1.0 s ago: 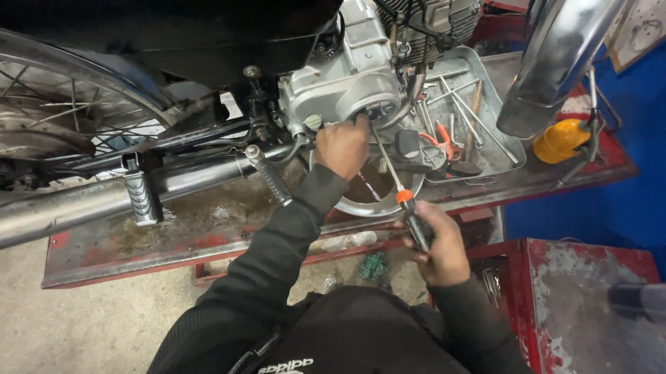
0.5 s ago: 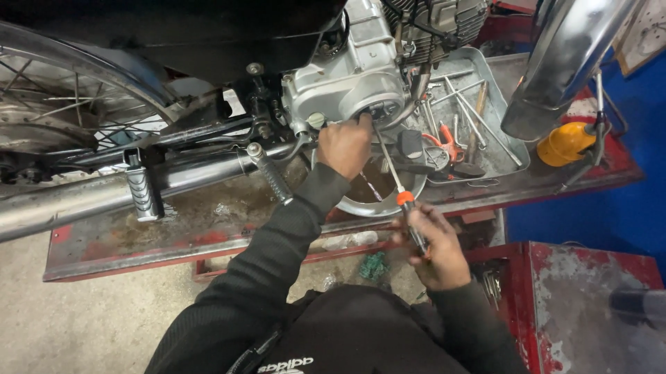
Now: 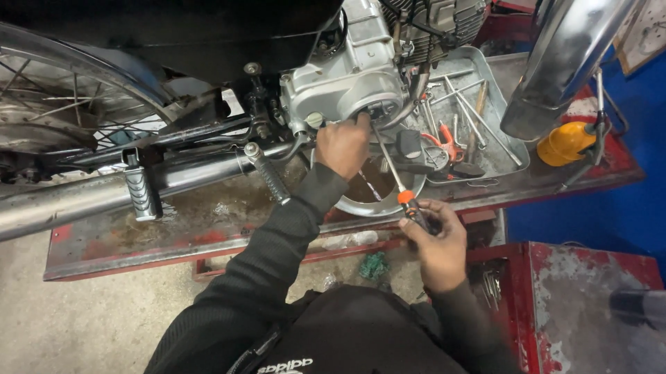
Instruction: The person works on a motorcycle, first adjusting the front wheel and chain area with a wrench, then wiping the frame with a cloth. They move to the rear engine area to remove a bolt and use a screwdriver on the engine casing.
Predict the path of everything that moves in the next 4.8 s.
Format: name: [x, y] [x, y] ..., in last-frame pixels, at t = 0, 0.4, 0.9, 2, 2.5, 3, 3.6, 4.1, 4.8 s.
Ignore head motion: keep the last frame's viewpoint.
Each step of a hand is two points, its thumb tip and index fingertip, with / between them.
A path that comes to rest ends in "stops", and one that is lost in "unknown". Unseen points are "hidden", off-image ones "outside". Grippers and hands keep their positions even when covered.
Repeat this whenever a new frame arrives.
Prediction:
left hand: [357, 130]/[362, 123] [356, 130]/[363, 119] [359, 130]/[364, 123] [398, 151]/[394, 155] [398, 150]/[397, 156] [399, 150]/[395, 156] [396, 148]/[392, 156] [397, 150]/[395, 157] [382, 146]/[374, 147]
right hand: [402, 217]/[417, 201] [408, 215]/[417, 204] [399, 219]/[415, 202] [402, 226]/[428, 206] [397, 227]/[424, 205] [399, 223]/[428, 207] [407, 218]/[420, 205] [398, 218]/[416, 201] [388, 214]/[405, 204]

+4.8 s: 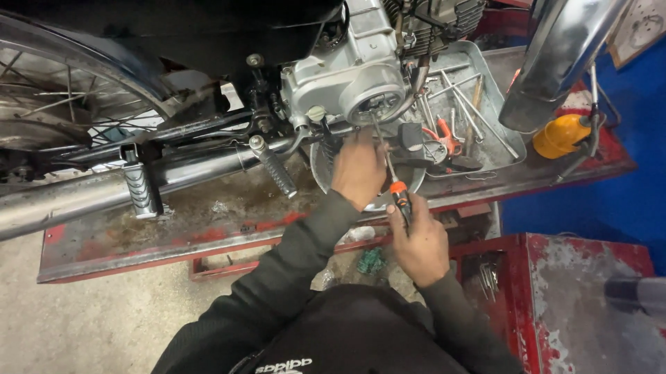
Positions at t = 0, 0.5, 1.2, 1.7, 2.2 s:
left hand: [384, 141]/[375, 142] [363, 140]/[362, 116] [360, 142]/[362, 113] stops
right hand: [390, 209]/[407, 198] [398, 207]/[416, 186] [386, 205]/[402, 205] [379, 212]/[391, 207] [388, 213]/[398, 204]

